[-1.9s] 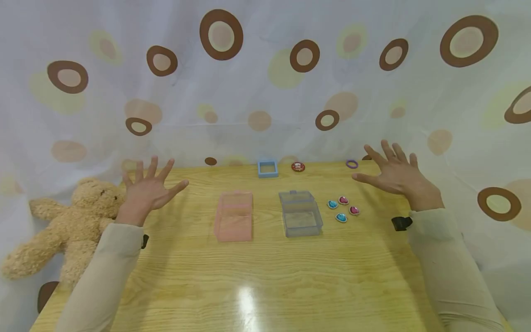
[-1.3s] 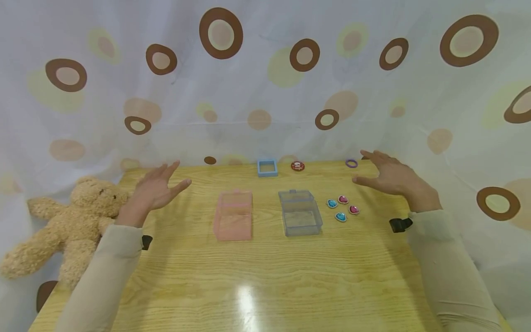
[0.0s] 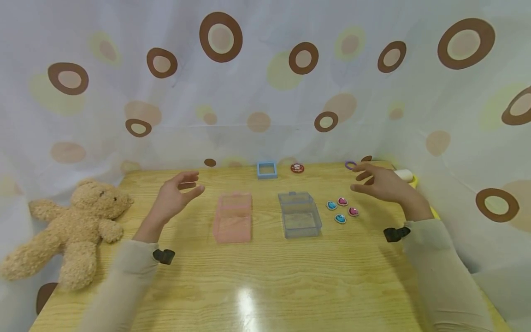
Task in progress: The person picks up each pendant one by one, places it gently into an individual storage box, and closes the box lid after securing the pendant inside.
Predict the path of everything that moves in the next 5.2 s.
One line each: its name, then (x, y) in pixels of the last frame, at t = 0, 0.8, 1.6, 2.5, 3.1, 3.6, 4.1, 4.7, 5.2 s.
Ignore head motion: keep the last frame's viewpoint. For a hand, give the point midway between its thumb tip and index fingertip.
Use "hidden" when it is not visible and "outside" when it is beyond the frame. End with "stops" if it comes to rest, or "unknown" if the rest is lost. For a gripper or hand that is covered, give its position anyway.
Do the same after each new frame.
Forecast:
blue gem pendant: (331, 206) (331, 206) (331, 206) (331, 206) (331, 206) (331, 205) (331, 205) (328, 200) (319, 199)
left hand: (211, 179) (227, 184) (255, 195) (284, 208) (291, 213) stops
right hand: (353, 178) (346, 187) (340, 194) (336, 200) (334, 203) (333, 204) (333, 204) (330, 201) (322, 200)

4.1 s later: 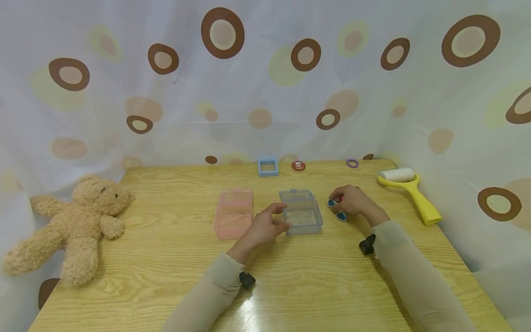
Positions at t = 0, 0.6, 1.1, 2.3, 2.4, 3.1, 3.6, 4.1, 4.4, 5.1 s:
blue gem pendant: (332, 203) (329, 198) (321, 197) (305, 214) (305, 215) (302, 221) stops
right hand: (334, 202) (332, 199) (323, 198) (308, 213) (308, 215) (308, 216) (313, 207) (328, 201) (335, 204) (343, 211)

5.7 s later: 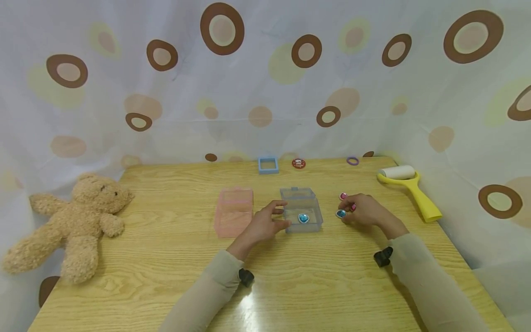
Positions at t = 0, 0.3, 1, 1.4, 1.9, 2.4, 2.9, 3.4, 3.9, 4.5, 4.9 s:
blue gem pendant: (341, 214) (340, 212) (331, 203) (322, 201) (311, 203) (306, 209) (304, 212) (306, 219) stops
right hand: (343, 213) (342, 210) (334, 203) (324, 201) (314, 203) (309, 208) (308, 210) (308, 209) (313, 203) (323, 190) (329, 187)

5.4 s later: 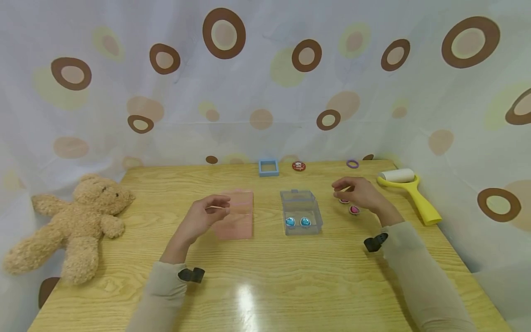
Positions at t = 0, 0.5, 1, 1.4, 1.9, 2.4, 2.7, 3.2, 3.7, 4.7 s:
pink gem pendant: (344, 200) (344, 200) (343, 199) (343, 199) (344, 198) (344, 198) (341, 195) (326, 190) (303, 195) (266, 205)
left hand: (238, 203) (231, 205) (230, 212) stops
right hand: (337, 190) (343, 191) (345, 194) (345, 198) (345, 198) (346, 198) (343, 195) (329, 191) (307, 196) (270, 205)

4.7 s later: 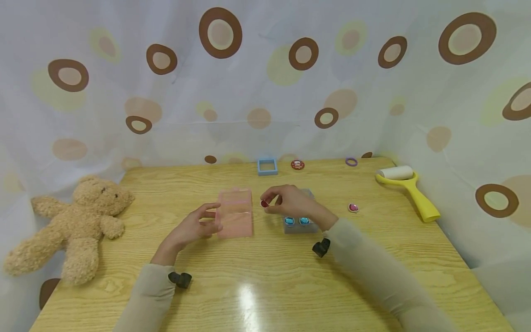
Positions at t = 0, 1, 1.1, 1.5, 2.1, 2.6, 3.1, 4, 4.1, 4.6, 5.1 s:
pink gem pendant: (265, 204) (239, 217) (239, 218) (238, 221) (240, 225) stops
right hand: (269, 204) (246, 218) (245, 219) (244, 220) (245, 220) (249, 212) (262, 205) (298, 192) (302, 191) (319, 189) (336, 192)

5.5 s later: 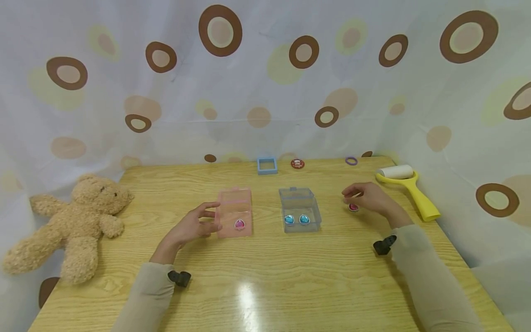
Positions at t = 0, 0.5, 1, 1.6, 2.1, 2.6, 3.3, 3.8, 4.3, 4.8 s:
pink gem pendant: (353, 207) (353, 207) (353, 206) (352, 204) (343, 198) (330, 193) (303, 194) (280, 197) (267, 203) (255, 207)
right hand: (346, 195) (353, 203) (354, 205) (353, 204) (346, 198) (332, 194) (307, 195) (285, 198) (272, 203) (259, 208)

